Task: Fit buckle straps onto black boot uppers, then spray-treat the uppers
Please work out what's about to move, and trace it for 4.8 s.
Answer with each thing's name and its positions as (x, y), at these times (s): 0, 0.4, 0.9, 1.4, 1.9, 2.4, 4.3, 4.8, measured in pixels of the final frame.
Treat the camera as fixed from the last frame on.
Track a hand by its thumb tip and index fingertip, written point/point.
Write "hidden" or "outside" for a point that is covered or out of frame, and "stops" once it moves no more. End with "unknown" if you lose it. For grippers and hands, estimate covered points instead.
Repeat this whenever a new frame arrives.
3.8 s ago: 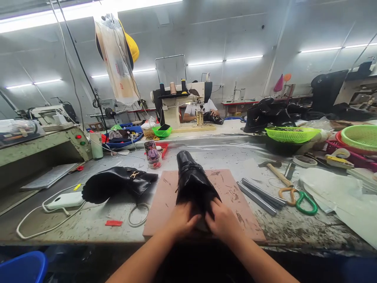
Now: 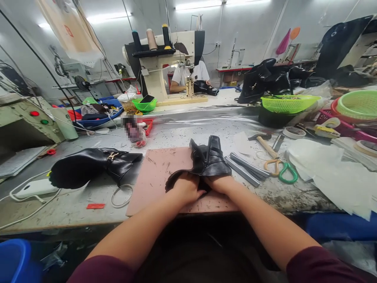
black boot upper with gold buckle: (203, 164) (202, 164) (201, 168) (179, 175) (185, 173) (184, 173) (185, 171) (183, 170)
left hand: (206, 191)/(198, 178) (201, 196)/(195, 178) (176, 182)/(173, 171) (180, 205)/(181, 203) (189, 210)/(186, 199) (189, 215)/(184, 205) (201, 211)/(197, 185) (180, 191)/(184, 178)
right hand: (202, 175)/(198, 161) (196, 174)/(192, 160) (200, 173)/(200, 160) (178, 199)/(171, 187) (193, 195)/(184, 182) (194, 189)/(187, 185) unknown

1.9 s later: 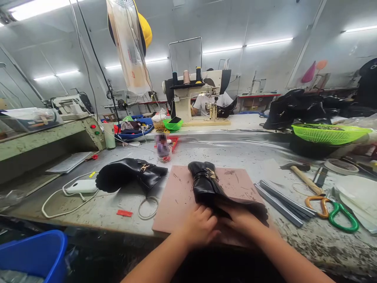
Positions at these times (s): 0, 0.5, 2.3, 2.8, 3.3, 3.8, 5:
left hand: (218, 233)/(215, 220) (219, 239)/(212, 227) (232, 238)/(227, 208) (208, 210)/(212, 196) (207, 207)/(216, 201) (203, 214)/(211, 203) (233, 225)/(236, 209)

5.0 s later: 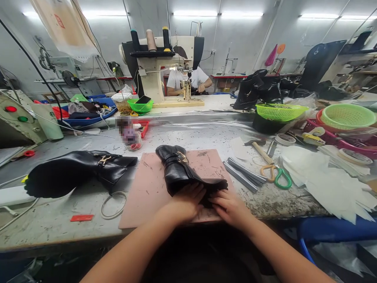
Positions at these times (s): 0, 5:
black boot upper with gold buckle: (183, 173) (223, 167)
left hand: (203, 208)/(206, 192) (168, 207)/(170, 207)
right hand: (217, 204)/(208, 203) (229, 153)/(226, 148)

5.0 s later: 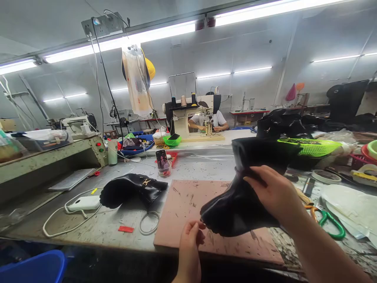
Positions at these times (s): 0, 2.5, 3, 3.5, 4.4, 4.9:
black boot upper with gold buckle: (247, 193) (224, 150) stops
black boot upper with gold buckle: (133, 191) (200, 188) (202, 215) (204, 218) (207, 214) (206, 210)
left hand: (200, 221)/(201, 224) (157, 192)/(165, 193) (167, 185)/(174, 185) (226, 241)/(225, 225) (229, 239)/(224, 213) (229, 240)/(224, 219)

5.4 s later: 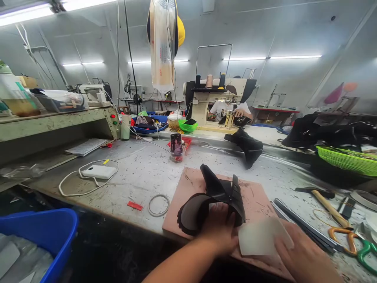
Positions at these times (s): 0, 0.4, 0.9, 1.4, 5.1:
black boot upper with gold buckle: (213, 203) (212, 202) (212, 200) (226, 193) hidden
white reinforcement sheet: (263, 237) (278, 245) (279, 240) (218, 224) hidden
left hand: (240, 239)/(234, 215) (240, 238)/(235, 214) (241, 254)/(236, 228) (238, 266)/(235, 233) unknown
right hand: (278, 237)/(270, 232) (280, 234)/(264, 220) (283, 234)/(268, 217) (242, 212)/(231, 193) unknown

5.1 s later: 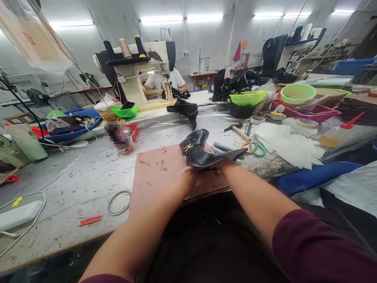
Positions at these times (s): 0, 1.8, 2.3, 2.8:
black boot upper with gold buckle: hidden hidden (189, 152) (154, 166)

